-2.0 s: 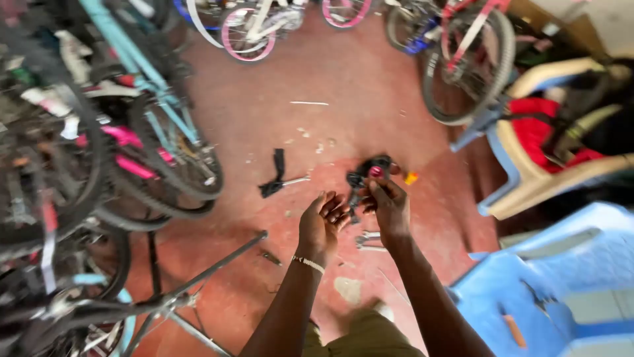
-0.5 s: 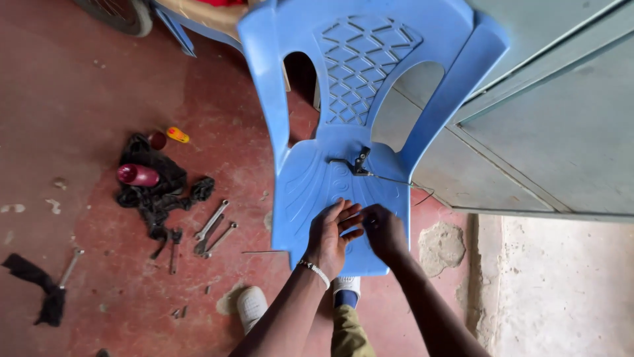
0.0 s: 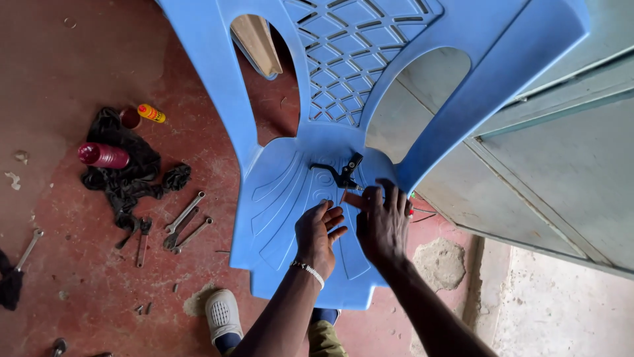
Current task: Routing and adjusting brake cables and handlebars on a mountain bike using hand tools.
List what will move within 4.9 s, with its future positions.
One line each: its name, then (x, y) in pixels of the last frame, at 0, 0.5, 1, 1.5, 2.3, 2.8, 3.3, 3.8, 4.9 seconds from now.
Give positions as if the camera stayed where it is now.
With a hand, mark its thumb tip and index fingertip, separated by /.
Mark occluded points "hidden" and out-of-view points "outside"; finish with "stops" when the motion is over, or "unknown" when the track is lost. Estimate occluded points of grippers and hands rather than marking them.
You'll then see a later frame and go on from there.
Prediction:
black brake lever with cable: (343, 175) (297, 229) outside hidden hidden hidden hidden outside hidden
brown rubber handlebar grip: (365, 202) (345, 230) (244, 296) outside hidden hidden outside outside outside
left hand: (325, 201)/(331, 204) (331, 211)/(341, 212) (160, 298)/(187, 269) outside unknown
right hand: (366, 213)/(367, 198) (341, 241)/(351, 228) (249, 313)/(253, 286) outside/(61, 335) outside outside outside outside outside

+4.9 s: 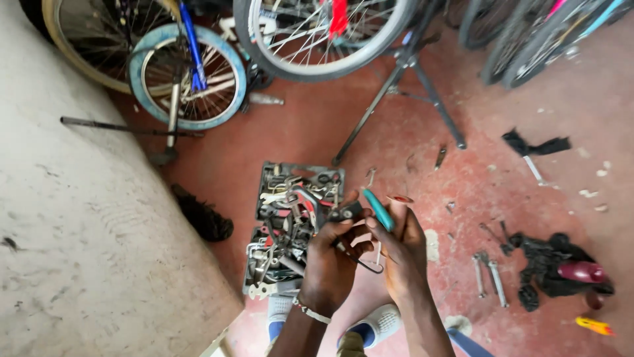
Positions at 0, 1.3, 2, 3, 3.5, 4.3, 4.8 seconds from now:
black brake lever with cable: (333, 213) outside outside outside outside outside outside
brown rubber handlebar grip: (398, 215) outside outside outside outside outside outside
teal T-handle hex wrench: (378, 213) outside outside outside outside outside outside
left hand: (344, 226)/(354, 194) outside outside outside outside outside outside
right hand: (373, 224)/(381, 206) outside outside outside outside outside outside

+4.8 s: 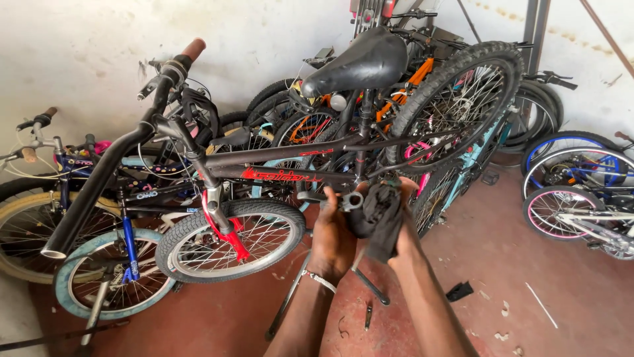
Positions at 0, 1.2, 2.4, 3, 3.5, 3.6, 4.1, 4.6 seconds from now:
black brake lever with cable: (339, 200) (341, 189) (361, 213) (360, 207) (363, 205) stops
brown rubber handlebar grip: (406, 191) (436, 213) (473, 196) (411, 196) (416, 199) (425, 202) (412, 210) (417, 191)
teal T-handle hex wrench: (389, 184) (426, 201) hidden (403, 184) (404, 193) (411, 197) (400, 197) (402, 194)
dark cleaning rag: (377, 218) (379, 219) (421, 214) (384, 229) (383, 233) (385, 235) (383, 247) (384, 245)
left hand: (326, 185)/(353, 181) (352, 190)/(347, 197) (367, 197)/(382, 187) (343, 172)/(361, 186) (332, 178)/(357, 204) (339, 176)/(358, 206) (359, 172)/(376, 203) (366, 184)/(391, 195)
right hand: (368, 192)/(365, 205) (401, 202)/(408, 202) (460, 182)/(445, 188) (383, 199)/(388, 199) (394, 199)/(398, 210) (399, 201)/(402, 210) (371, 207)/(373, 202) (393, 196)/(387, 197)

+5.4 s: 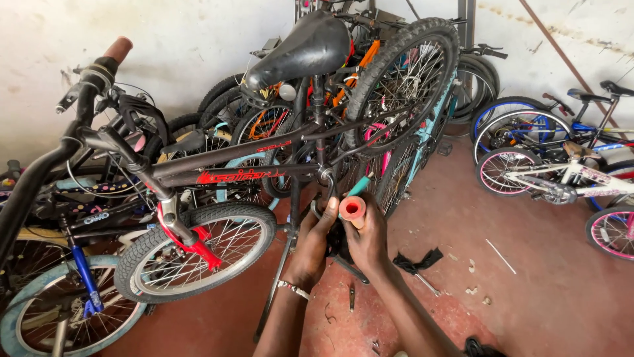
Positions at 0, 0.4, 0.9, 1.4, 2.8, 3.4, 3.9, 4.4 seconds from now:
black brake lever with cable: (319, 210) (309, 217) (313, 238) (309, 238) (314, 232) (318, 227) (308, 234) (324, 254)
brown rubber handlebar grip: (354, 212) (365, 210) (372, 200) (413, 205) (361, 236) (350, 230) (348, 239) (370, 227)
teal T-handle hex wrench: (358, 188) (364, 190) (360, 200) (394, 198) hidden (360, 212) (355, 230) (388, 222)
dark cleaning rag: (338, 238) (341, 239) (344, 243) (330, 219) (338, 214) (339, 208) (340, 262) (326, 217)
left hand: (334, 204)/(339, 207) (333, 202)/(334, 203) (308, 204)/(315, 217) (286, 216)/(306, 211) (352, 225)/(338, 246) (336, 215)/(335, 241) (326, 226)/(324, 235) (334, 228)/(341, 218)
right hand: (339, 211)/(347, 197) (340, 208)/(353, 200) (351, 203)/(356, 211) (382, 192)/(374, 202) (360, 252)/(367, 246) (353, 234)/(354, 232) (359, 237)/(354, 227) (367, 236)/(368, 225)

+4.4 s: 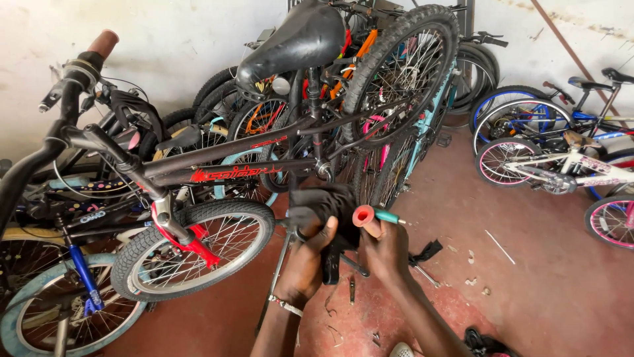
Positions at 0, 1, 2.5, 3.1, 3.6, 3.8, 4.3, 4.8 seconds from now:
black brake lever with cable: (322, 252) (301, 234) (263, 268) (259, 270) (296, 268) (294, 256) (305, 268) (256, 244)
brown rubber handlebar grip: (369, 222) (341, 238) (280, 250) (306, 268) (326, 262) (325, 249) (315, 223) (282, 215)
teal T-handle hex wrench: (386, 216) (352, 241) (302, 238) (316, 251) (332, 237) (332, 224) (323, 199) (298, 189)
dark cleaning rag: (323, 213) (312, 224) (247, 250) (235, 266) (18, 283) (69, 264) (66, 201) (122, 168)
black and red bicycle: (231, 168) (231, 168) (231, 168) (231, 168) (215, 193) (218, 185) (211, 184) (239, 177)
left hand: (331, 225)/(338, 214) (325, 227)/(335, 223) (209, 244)/(247, 226) (193, 271)/(237, 249) (17, 219)/(49, 232) (41, 209)/(75, 211) (75, 164)/(94, 198) (132, 152)/(146, 182)
right hand: (366, 231)/(366, 219) (333, 253)/(327, 246) (289, 249)/(271, 252) (287, 266)/(292, 255) (312, 264)/(307, 248) (314, 249)/(308, 231) (306, 229)/(291, 219) (274, 215)/(266, 200)

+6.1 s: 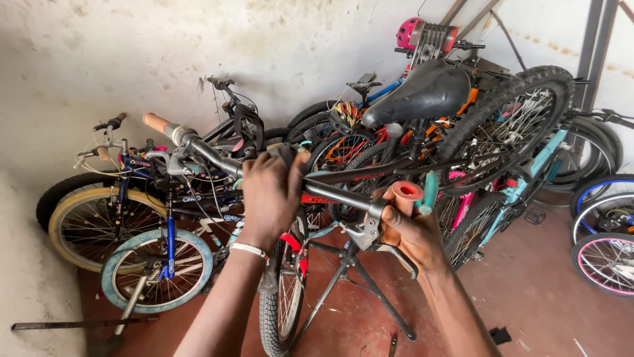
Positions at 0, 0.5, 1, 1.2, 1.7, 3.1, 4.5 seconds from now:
black brake lever with cable: (374, 234) (389, 231) (388, 236) (392, 235) (397, 230) (393, 215) (372, 180)
brown rubber handlebar grip: (401, 205) (407, 197) (397, 241) (398, 255) (380, 275) (403, 205) (400, 164)
teal T-handle hex wrench: (429, 193) (430, 186) (407, 200) (417, 222) hidden (417, 212) (419, 177)
dark cleaning rag: (281, 159) (311, 184) (325, 183) (326, 181) (340, 184) (351, 169) (333, 210)
black and red bicycle: (339, 187) (350, 189) (359, 187) (360, 186) (362, 193) (350, 196) (354, 184)
left hand: (307, 156)/(299, 184) (402, 228)/(361, 194) (403, 219)/(365, 201) (400, 221)/(365, 194) (404, 215)/(367, 202) (393, 187)/(363, 187) (390, 142)/(345, 151)
right hand: (384, 211)/(388, 200) (390, 203)/(393, 195) (403, 205)/(382, 198) (412, 223)/(396, 219) (394, 255)/(386, 264) (384, 211)/(377, 211) (386, 153)/(394, 161)

